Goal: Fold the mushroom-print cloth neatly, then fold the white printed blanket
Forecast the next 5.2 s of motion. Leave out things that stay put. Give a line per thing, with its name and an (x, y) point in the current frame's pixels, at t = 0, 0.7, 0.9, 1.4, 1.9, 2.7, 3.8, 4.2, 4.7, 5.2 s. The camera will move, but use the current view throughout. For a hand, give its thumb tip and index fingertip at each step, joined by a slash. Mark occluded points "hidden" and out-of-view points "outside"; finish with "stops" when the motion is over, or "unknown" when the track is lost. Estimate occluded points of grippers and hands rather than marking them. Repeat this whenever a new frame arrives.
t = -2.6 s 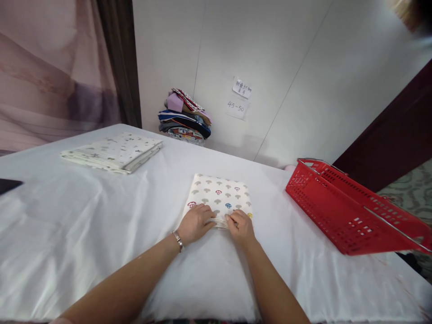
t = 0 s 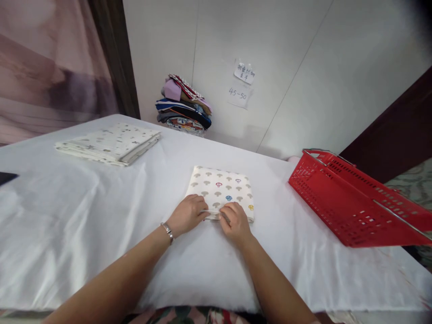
right hand: (221, 215)/(220, 215) (234, 210)/(234, 217) (234, 213)/(235, 219) (247, 220)/(243, 220) (253, 219)/(249, 216) (217, 214)/(216, 217) (233, 212)/(231, 217) (225, 214)/(224, 216) stops

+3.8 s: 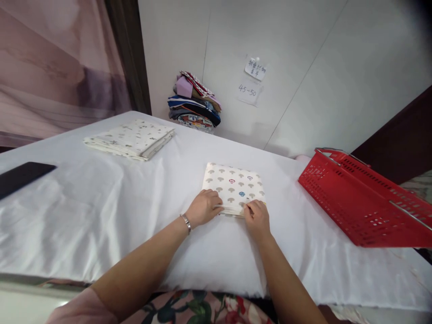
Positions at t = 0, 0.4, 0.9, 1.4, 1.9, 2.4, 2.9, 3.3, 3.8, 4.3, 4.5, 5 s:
right hand: (246, 206)/(244, 211) (239, 208)/(238, 210) (237, 210)/(234, 210) (238, 209)/(236, 212) (239, 208)/(238, 213) (248, 206)/(247, 212) (248, 205)/(250, 216) (248, 206)/(249, 215) (247, 206)/(246, 211) stops

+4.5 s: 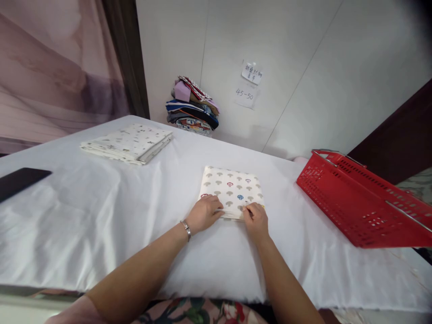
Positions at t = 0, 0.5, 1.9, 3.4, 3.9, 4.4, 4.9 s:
left hand: (224, 212)/(222, 211) (223, 212)/(222, 211) (223, 212)/(222, 211) (224, 213)/(225, 211) (224, 211)/(220, 213) (215, 201)/(207, 209) (216, 190)/(216, 184)
right hand: (246, 208)/(246, 215) (246, 208)/(246, 215) (246, 208)/(246, 214) (238, 213)/(235, 214) (241, 212)/(238, 217) (261, 215)/(259, 220) (254, 194)/(251, 189)

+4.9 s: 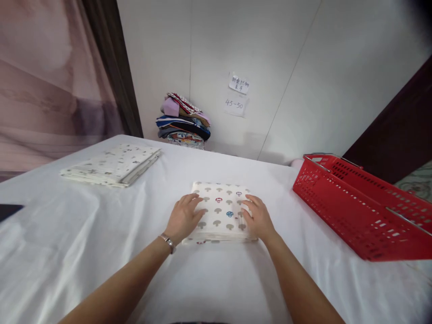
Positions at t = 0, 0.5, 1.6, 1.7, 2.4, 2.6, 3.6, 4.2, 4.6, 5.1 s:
folded mushroom-print cloth: (219, 212) (219, 212) (220, 198) (220, 199) (221, 199) (222, 200) (222, 203) stops
left hand: (202, 210)/(203, 203) (200, 189)/(193, 186) (204, 209)/(205, 198) (202, 210)/(204, 200) (244, 224)/(244, 215) (243, 218)/(242, 215) (204, 223)/(208, 214) (188, 217)/(186, 211) (185, 215)/(183, 215) (182, 217)/(182, 211)
right hand: (244, 210)/(241, 205) (244, 198)/(246, 190) (231, 221)/(227, 210) (237, 217)/(232, 210) (253, 217)/(248, 215) (252, 217)/(247, 216) (248, 226)/(242, 220) stops

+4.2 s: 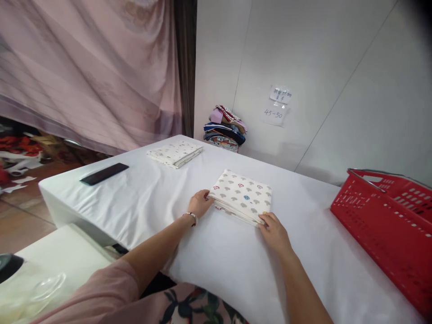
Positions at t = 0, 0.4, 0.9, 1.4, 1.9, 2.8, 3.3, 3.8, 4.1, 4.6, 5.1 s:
left hand: (212, 199)/(211, 194) (210, 197)/(209, 197) (207, 198)/(208, 193) (209, 198)/(214, 196) (217, 196)/(220, 198) (213, 199)/(218, 199) (213, 198)/(219, 199) (214, 197)/(219, 198) (214, 196)/(219, 198) (214, 196)/(219, 198) (221, 206)/(225, 208)
right hand: (263, 225)/(258, 217) (262, 224)/(258, 217) (262, 224)/(258, 219) (260, 224)/(258, 219) (251, 205)/(248, 206) (220, 178)/(225, 173) (224, 180)/(229, 174) (238, 186)/(245, 181) (242, 189)/(248, 184) (264, 198)/(272, 195) (267, 202)/(282, 197)

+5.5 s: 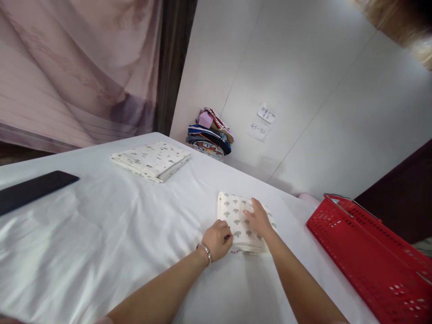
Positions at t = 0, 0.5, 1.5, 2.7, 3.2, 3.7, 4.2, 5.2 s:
folded mushroom-print cloth: (244, 222) (248, 223) (243, 221) (251, 232) (254, 232) (255, 231) (252, 229) (249, 227)
left hand: (230, 236)/(231, 242) (231, 239)/(230, 245) (231, 234)/(227, 242) (242, 264)/(246, 265) (237, 254)/(238, 259) (221, 213)/(221, 202) (218, 207)/(221, 203) (248, 226)/(245, 214)
right hand: (247, 210)/(252, 198) (220, 205)/(223, 195) (255, 213)/(258, 207) (273, 225)/(281, 218) (237, 241)/(239, 227) (242, 242)/(240, 230) (238, 243)/(238, 226) (289, 230)/(285, 226)

